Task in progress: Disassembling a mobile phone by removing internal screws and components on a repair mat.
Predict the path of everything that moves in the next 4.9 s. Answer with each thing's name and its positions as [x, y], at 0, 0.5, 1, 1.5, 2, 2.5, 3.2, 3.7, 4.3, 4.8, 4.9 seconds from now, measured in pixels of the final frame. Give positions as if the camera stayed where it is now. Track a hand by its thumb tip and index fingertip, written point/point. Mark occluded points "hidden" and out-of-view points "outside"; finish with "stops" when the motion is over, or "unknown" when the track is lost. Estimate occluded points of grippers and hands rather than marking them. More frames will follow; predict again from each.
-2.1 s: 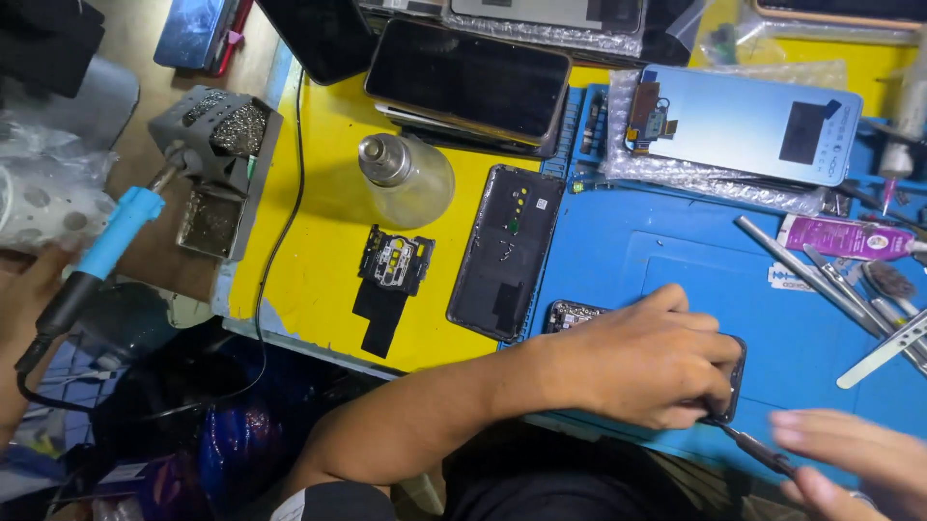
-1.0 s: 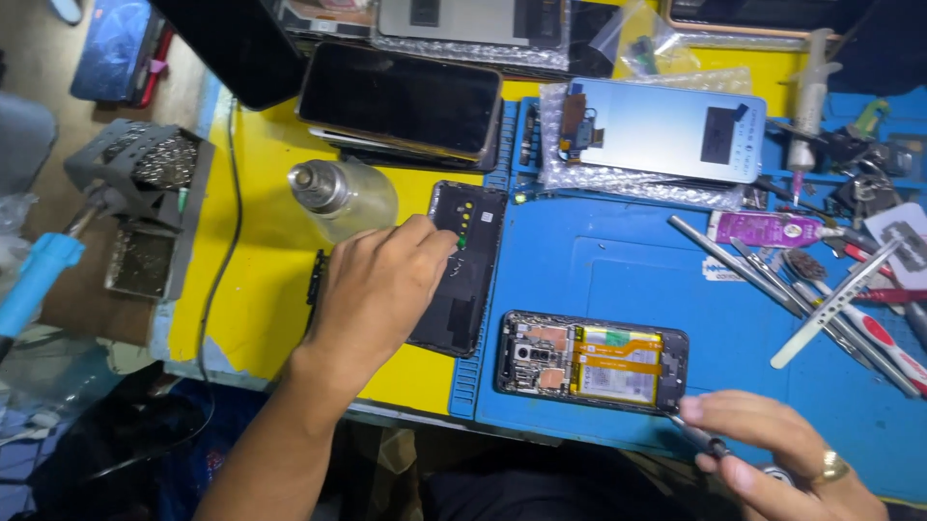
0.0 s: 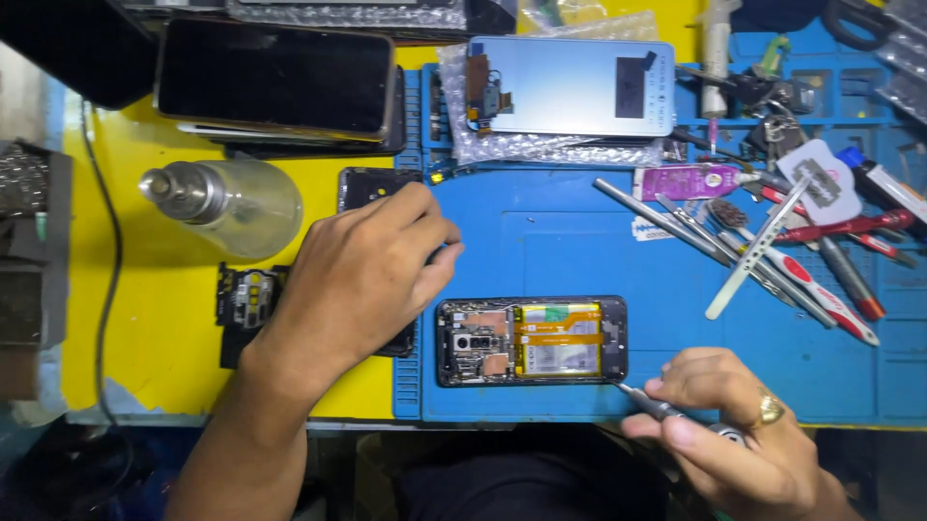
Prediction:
gray precision screwdriver: [674, 415] [660, 409] [733, 358] [635, 321] [667, 183] [687, 163] [683, 157] [614, 207] [658, 194] [641, 204] [641, 209]
left hand: [456, 252]/[442, 242] [378, 262]/[387, 235] unknown
right hand: [641, 429]/[668, 426] [631, 423]/[644, 415] [708, 377]/[766, 317] [643, 340]/[611, 288] [679, 185]/[662, 155] [706, 163]/[679, 145] [708, 159]/[690, 128] [615, 222]/[614, 200] [680, 189]/[658, 162] [650, 199]/[641, 175] [648, 200]/[642, 176]

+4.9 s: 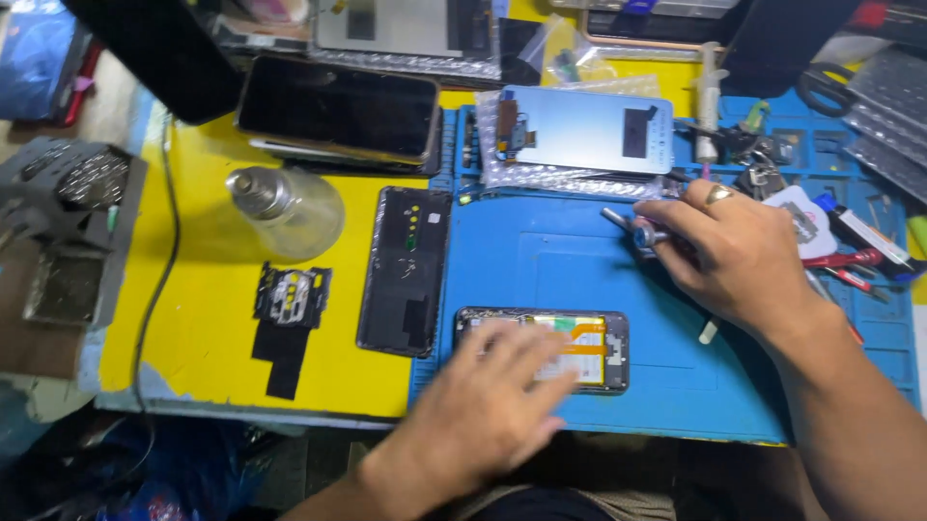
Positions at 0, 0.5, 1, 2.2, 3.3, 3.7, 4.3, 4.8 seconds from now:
opened phone with exposed battery: [547, 347] [559, 351] [513, 341] [532, 359] [549, 358] [578, 373] stops
black motherboard cover with graphite sheet: [291, 301] [291, 301] [291, 301] [291, 301] [417, 331] [517, 321] [591, 266] [602, 257]
gray precision screwdriver: [645, 236] [679, 217] [685, 215] [679, 224] [521, 367] [609, 280] [637, 305] [666, 331]
left hand: [564, 426]/[578, 377] [554, 391]/[610, 314] [555, 407]/[603, 339] [338, 329]/[325, 281] [436, 369]/[400, 258] [526, 359]/[522, 248] [616, 294]/[596, 186] [580, 240]/[591, 202]
right hand: [650, 228]/[645, 207] [688, 209]/[682, 189] [681, 220]/[682, 195] [678, 220]/[669, 195] [513, 387]/[508, 335] [623, 292]/[621, 269] [624, 273]/[616, 238] [660, 253]/[640, 228]

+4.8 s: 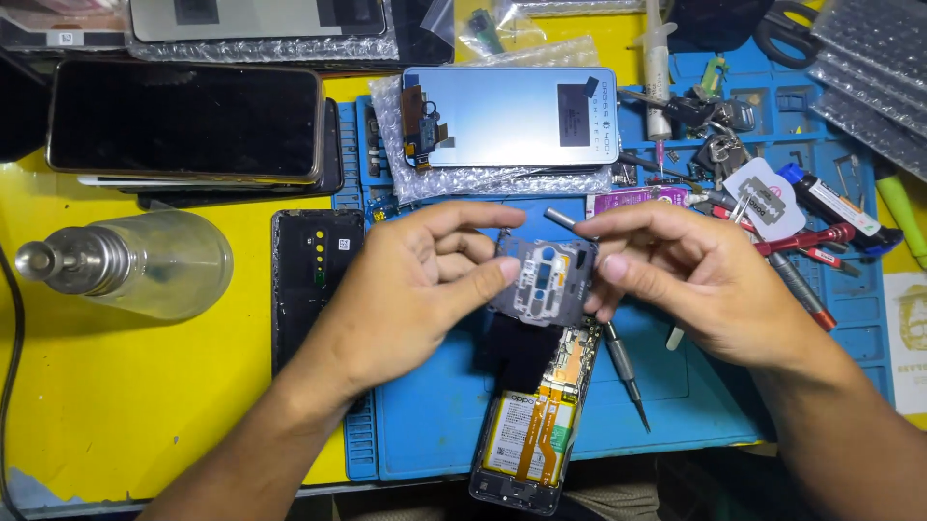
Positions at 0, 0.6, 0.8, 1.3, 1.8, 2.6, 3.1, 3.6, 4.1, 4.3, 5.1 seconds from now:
opened phone with exposed battery: [537, 411] [537, 411] [537, 411] [519, 402] stops
black motherboard cover with graphite sheet: [542, 285] [370, 288] [378, 291] [388, 290] [492, 288] [506, 310] [508, 302] [512, 307] [520, 318] [507, 318] [485, 344]
gray precision screwdriver: [623, 366] [604, 274] [589, 275] stops
left hand: [511, 273]/[521, 220] [331, 278]/[333, 223] [343, 283]/[346, 232] [356, 279]/[361, 230] [467, 276]/[471, 232] [473, 311]/[493, 261] [477, 317]/[483, 250] [483, 310]/[487, 250] [480, 317]/[504, 256] [481, 317]/[500, 246] [433, 344]/[431, 298]
right hand: [608, 273]/[583, 240] [607, 303]/[615, 264] [585, 356]/[604, 296] [529, 520]/[513, 363] [525, 356]/[525, 281] [554, 337]/[531, 318] [552, 322]/[526, 306] [557, 320]/[532, 310] [563, 350]/[527, 311] [547, 364]/[520, 306] [538, 361]/[499, 337]

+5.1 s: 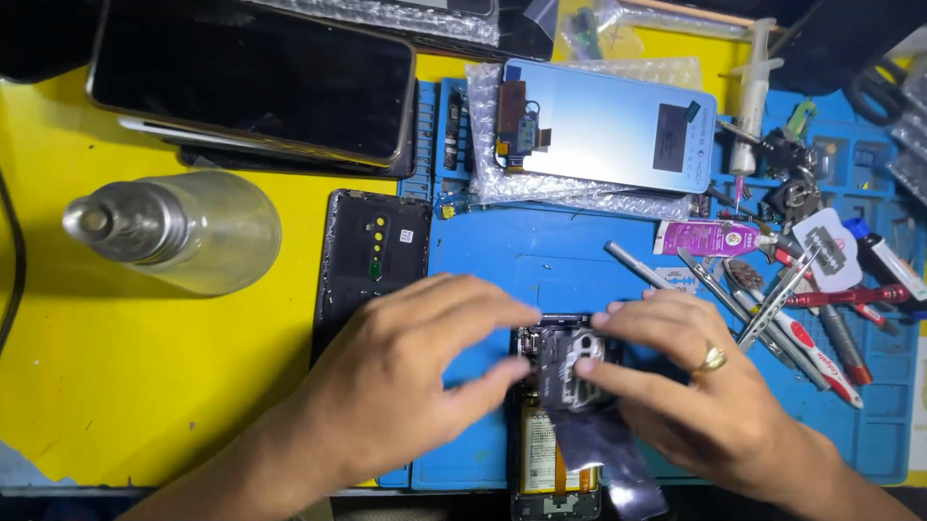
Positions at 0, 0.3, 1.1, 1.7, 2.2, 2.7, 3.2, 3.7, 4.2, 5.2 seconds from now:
black motherboard cover with graphite sheet: [577, 370] [562, 371] [566, 362] [566, 361] [556, 360] [556, 360] [556, 361] [557, 363] [568, 363] [566, 364]
left hand: [527, 366]/[538, 318] [527, 427]/[527, 348] [537, 389]/[526, 350] [533, 377]/[530, 344] [518, 340]/[513, 347] [507, 336]/[497, 367] [503, 348]/[495, 383] [535, 390]/[518, 367] [547, 389]/[546, 364] [545, 389]/[560, 374]
right hand: [623, 393]/[582, 362] [600, 404]/[569, 365] [604, 408]/[594, 356] [601, 411]/[592, 352] [603, 399]/[589, 348] [599, 391]/[589, 349] [601, 388]/[588, 352] [611, 388]/[600, 359] [619, 384]/[611, 355] [610, 374]/[604, 354]

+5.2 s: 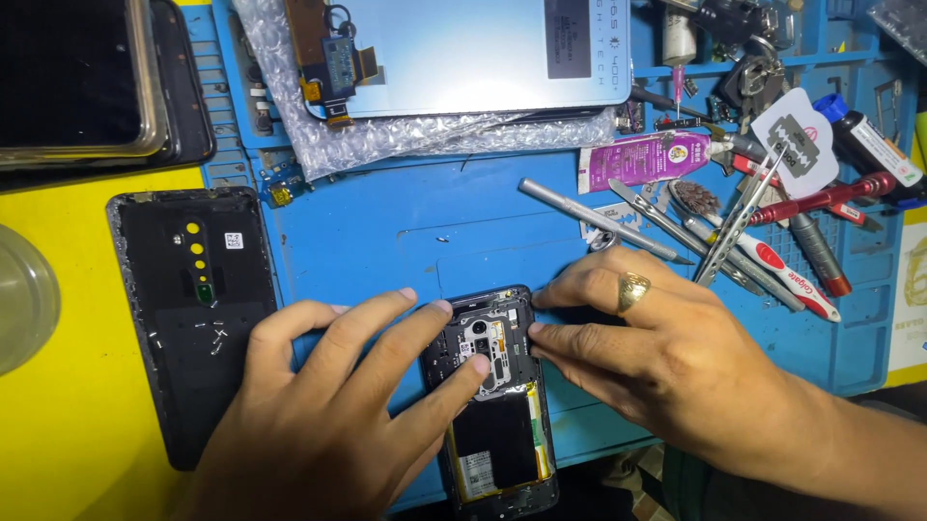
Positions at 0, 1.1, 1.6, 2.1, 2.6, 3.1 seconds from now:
black motherboard cover with graphite sheet: [484, 356] [468, 353] [462, 352] [447, 354] [469, 343] [501, 344]
left hand: [460, 394]/[474, 374] [403, 357]/[406, 369] [389, 348]/[386, 412] [357, 357]/[349, 401] [405, 362]/[412, 358] [503, 388]/[506, 316]
right hand: [542, 355]/[531, 331] [533, 411]/[458, 378] [516, 421]/[463, 375] [513, 465]/[460, 375] [559, 375]/[520, 334] [592, 364]/[541, 326]

